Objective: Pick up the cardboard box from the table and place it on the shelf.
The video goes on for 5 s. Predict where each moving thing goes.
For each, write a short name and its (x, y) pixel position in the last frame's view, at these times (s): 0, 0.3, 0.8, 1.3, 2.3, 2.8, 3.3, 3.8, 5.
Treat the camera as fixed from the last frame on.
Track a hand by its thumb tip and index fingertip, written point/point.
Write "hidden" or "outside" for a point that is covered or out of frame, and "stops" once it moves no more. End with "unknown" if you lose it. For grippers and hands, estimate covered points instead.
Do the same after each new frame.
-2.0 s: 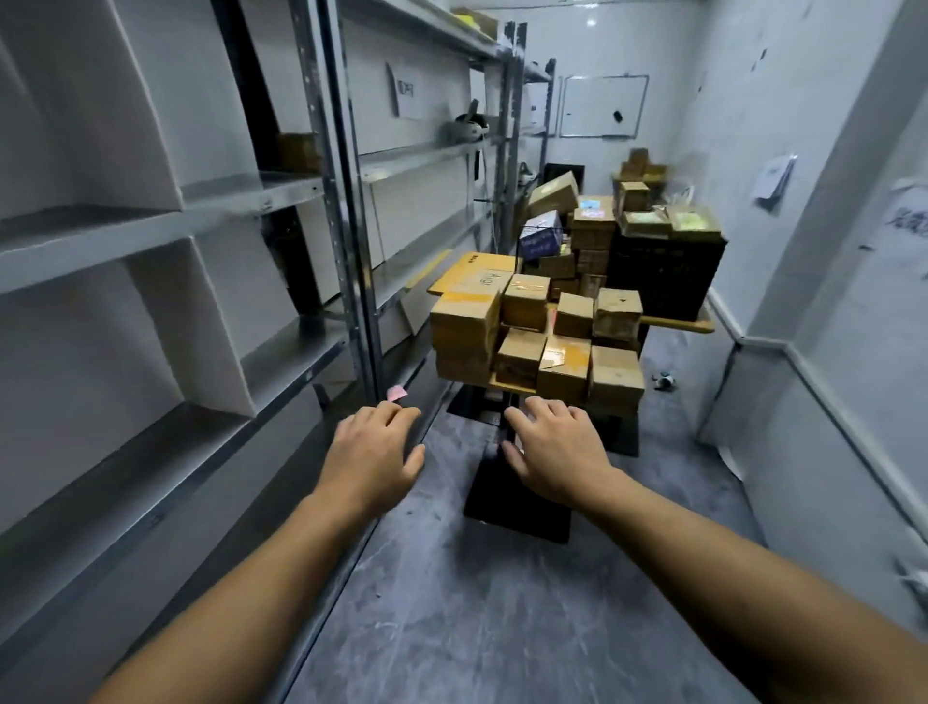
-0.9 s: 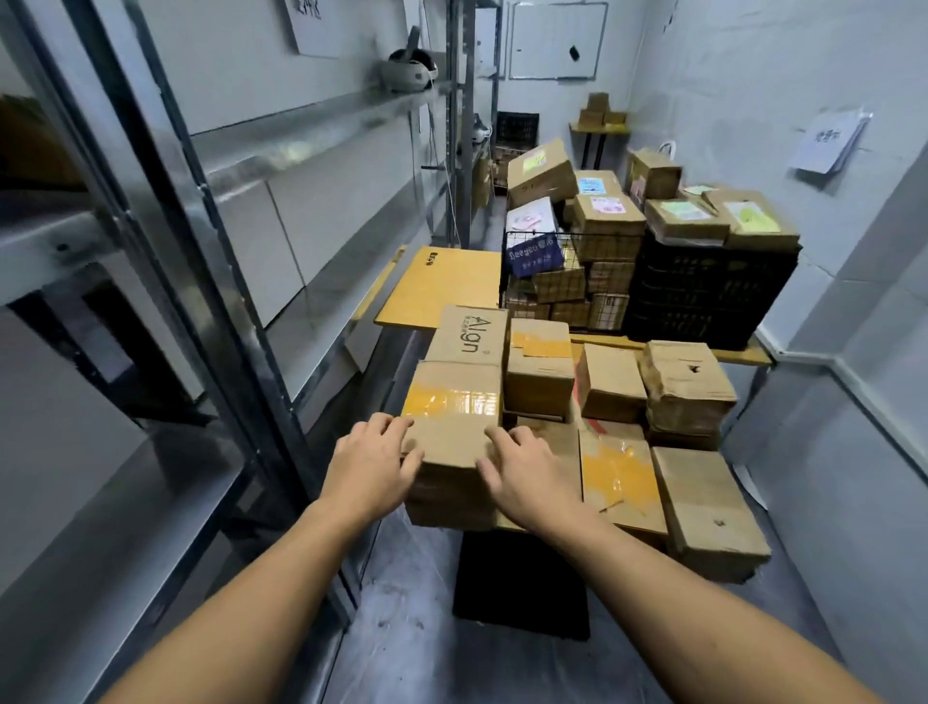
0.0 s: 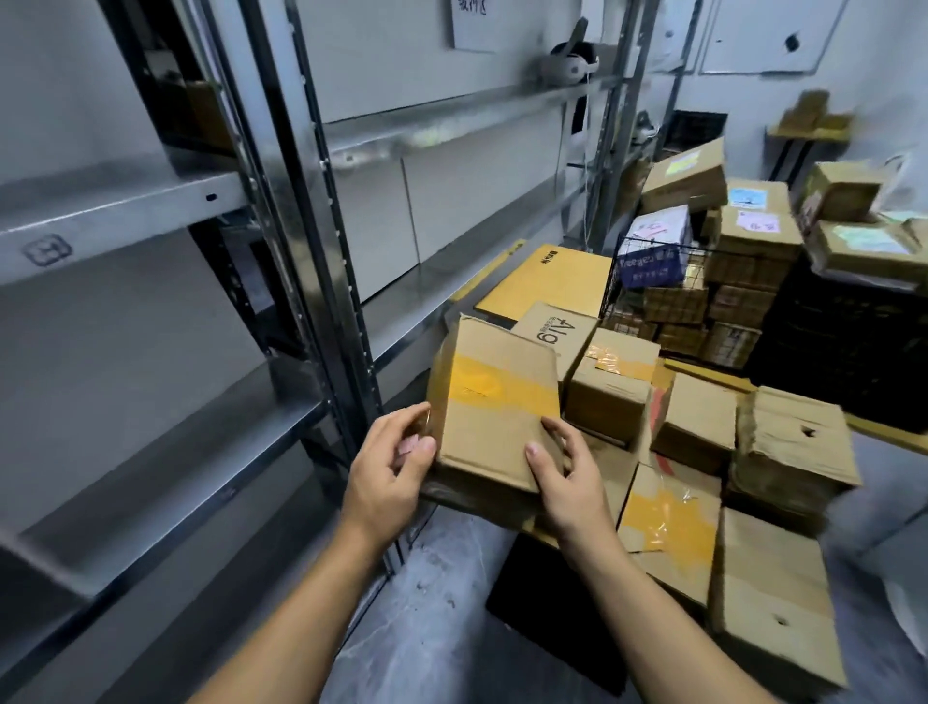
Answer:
large cardboard box with yellow tape and scribbled label: (493, 409) (484, 442) (425, 486) (426, 491) (240, 605) outside hidden hidden hidden
left hand: (429, 440)/(429, 404) (435, 509)/(422, 462) (434, 616)/(393, 544) (366, 626)/(336, 573) outside unknown
right hand: (527, 444)/(539, 417) (546, 485)/(549, 451) (481, 583)/(490, 499) (523, 551)/(530, 508) (349, 703)/(345, 604) outside unknown

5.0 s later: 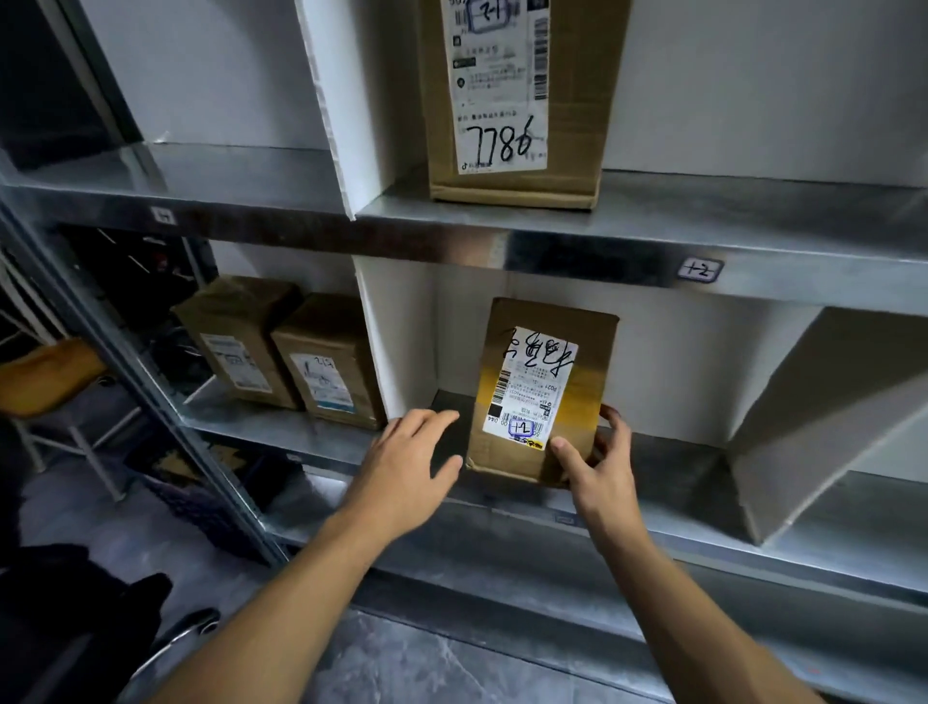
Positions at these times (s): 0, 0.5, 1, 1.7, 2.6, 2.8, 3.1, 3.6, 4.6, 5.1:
large cardboard box with yellow tape and scribbled label: (541, 390) (509, 387) (505, 378) (536, 407) (824, 307) outside (884, 10) (776, 76) (805, 61) (805, 61)
left hand: (456, 453)/(454, 407) (445, 451)/(448, 414) (433, 451)/(438, 411) (464, 455)/(467, 408) (637, 477)/(631, 377) (669, 398)/(664, 292) (672, 304)/(683, 213) (669, 256)/(673, 170) outside unknown
right hand: (555, 438)/(597, 402) (513, 431)/(550, 397) (507, 426)/(539, 392) (531, 457)/(569, 427) outside outside outside (867, 120)/outside outside unknown

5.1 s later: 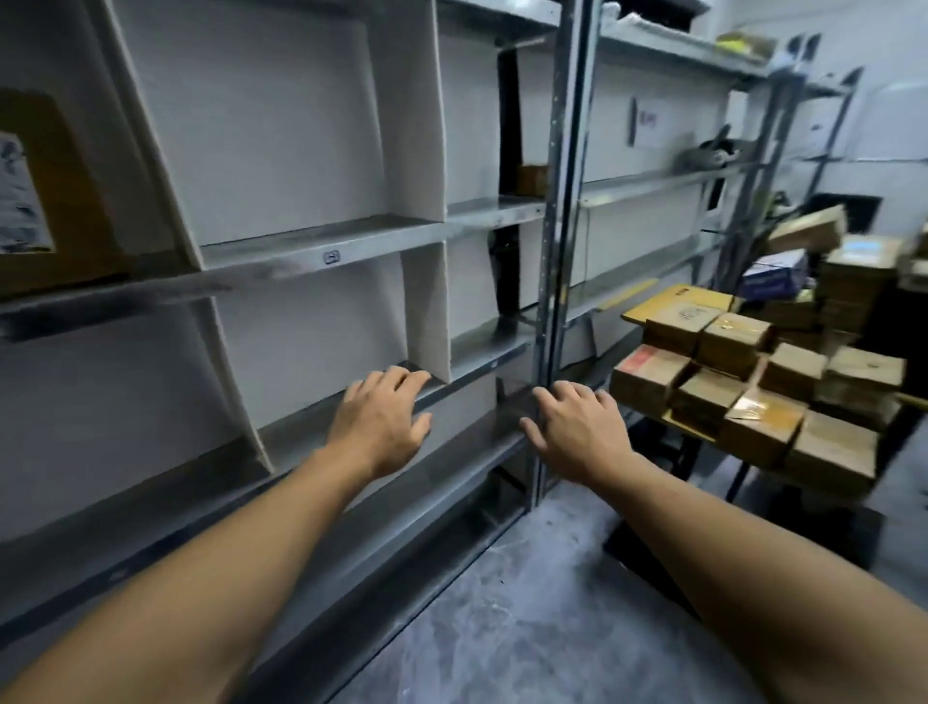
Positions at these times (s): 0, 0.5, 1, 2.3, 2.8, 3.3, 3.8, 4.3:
brown cardboard box with clear tape and QR label: (832, 453) (832, 453) (832, 453) (890, 397) (870, 352) (882, 347) (829, 334) (708, 334)
left hand: (429, 407)/(427, 371) (721, 383)/(714, 354) (801, 408)/(801, 388) (854, 395)/(847, 378) (870, 371)/(831, 342) (875, 359)/(832, 337) (826, 352)/(802, 323) (704, 366)/(681, 331)
right hand: (522, 420)/(535, 402) (816, 414)/(824, 404) (844, 442)/(855, 439) (905, 424)/(918, 409) (897, 368)/(888, 369) (916, 365)/(909, 357) (869, 344)/(856, 333) (726, 346)/(729, 319)

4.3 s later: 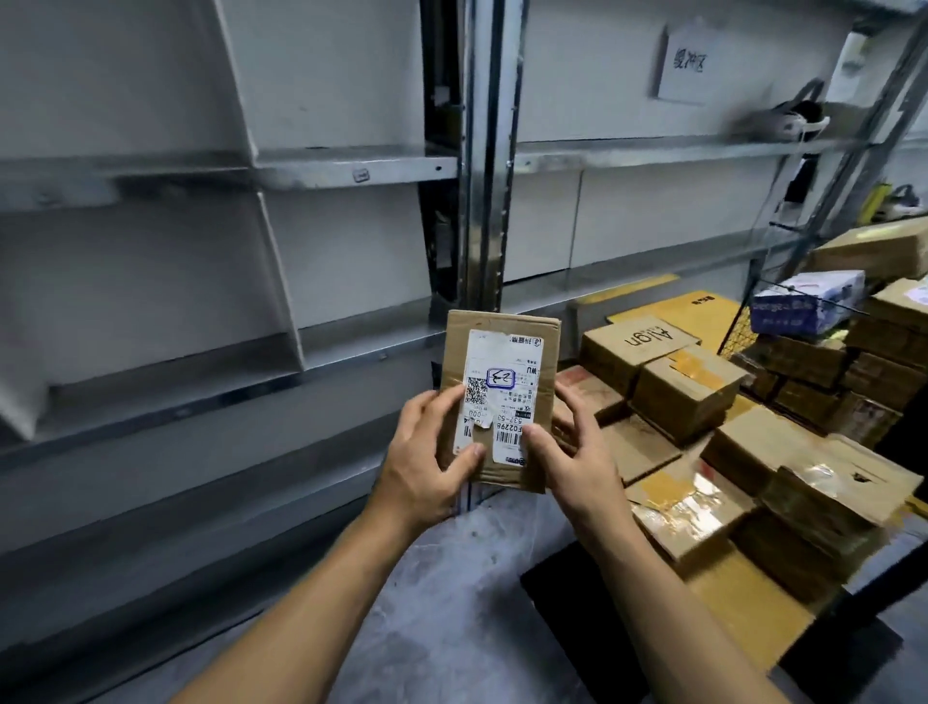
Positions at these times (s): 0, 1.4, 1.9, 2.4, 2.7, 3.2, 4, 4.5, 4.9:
brown cardboard box with clear tape and QR label: (499, 398) (132, 370) (115, 338) (84, 321) (81, 325) (96, 334) stops
left hand: (479, 446)/(461, 384) (51, 467)/(42, 430) (49, 436)/(35, 412) (53, 402)/(47, 382) (59, 408)/(57, 387) (56, 413)/(50, 387) (69, 416)/(62, 391) (110, 385)/(109, 356) (201, 425)/(206, 393)
right hand: (522, 424)/(549, 379) (167, 391)/(206, 352) (145, 360)/(171, 327) (115, 341)/(139, 313) (109, 355)/(142, 321) (124, 373)/(149, 336) (156, 385)/(175, 374) (200, 374)/(221, 365) (288, 433)/(309, 416)

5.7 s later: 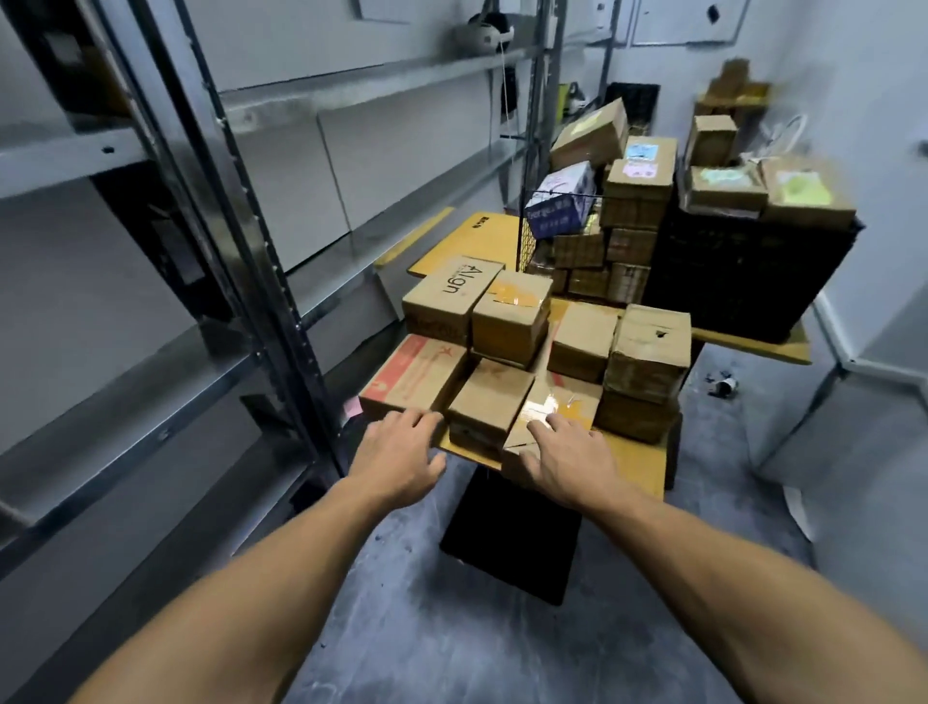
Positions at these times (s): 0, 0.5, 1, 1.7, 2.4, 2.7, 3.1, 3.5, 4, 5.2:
small cardboard box with wide orange tape: (552, 418) (552, 418) (565, 451) (585, 392) (585, 381) (560, 387) (505, 400) (364, 471) outside outside
left hand: (445, 450)/(440, 413) (527, 441)/(523, 419) (542, 467)/(536, 440) (553, 410)/(533, 384) (549, 404)/(538, 369) (528, 412)/(505, 377) (482, 439)/(462, 395) (356, 525)/(318, 479) outside outside
right hand: (520, 449)/(532, 431) (551, 453)/(558, 435) (577, 470)/(591, 449) (615, 424)/(625, 395) (604, 406)/(619, 380) (598, 410)/(593, 389) (556, 418)/(554, 380) (403, 489)/(410, 438) outside/(113, 642) outside

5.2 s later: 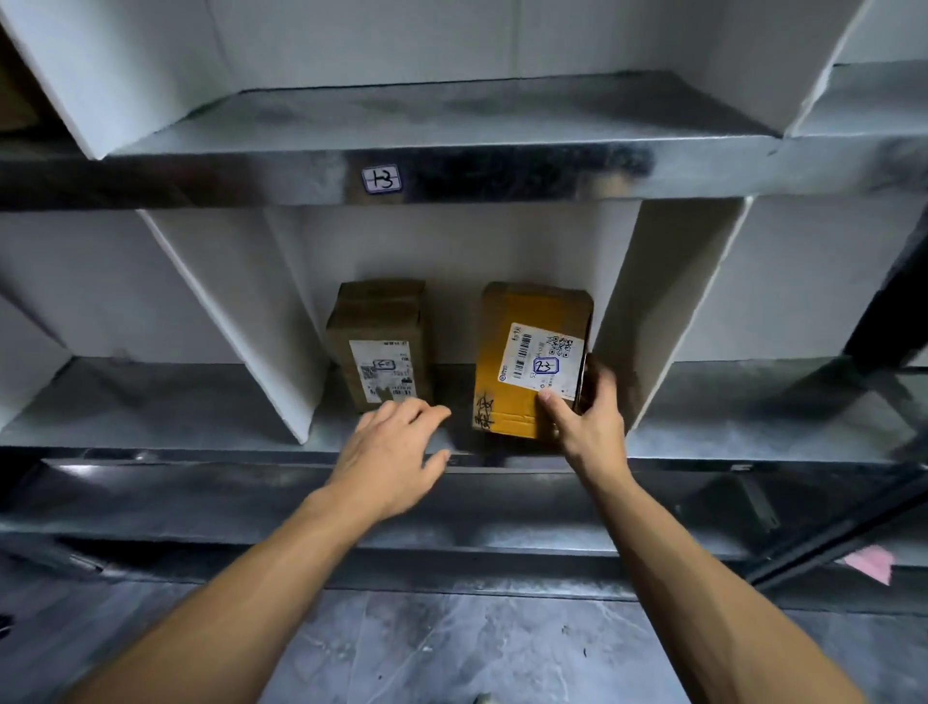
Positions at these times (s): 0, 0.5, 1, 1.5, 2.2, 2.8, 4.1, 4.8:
small cardboard box with wide orange tape: (531, 361) (532, 342) (521, 339) (521, 345) (521, 345) hidden hidden hidden
left hand: (448, 442)/(446, 397) (463, 423)/(462, 387) (460, 426)/(458, 391) (471, 464)/(471, 422) outside/(684, 703) outside outside outside
right hand: (543, 389)/(581, 359) (541, 379)/(566, 347) (529, 379)/(555, 348) (555, 457)/(567, 441) outside outside outside unknown

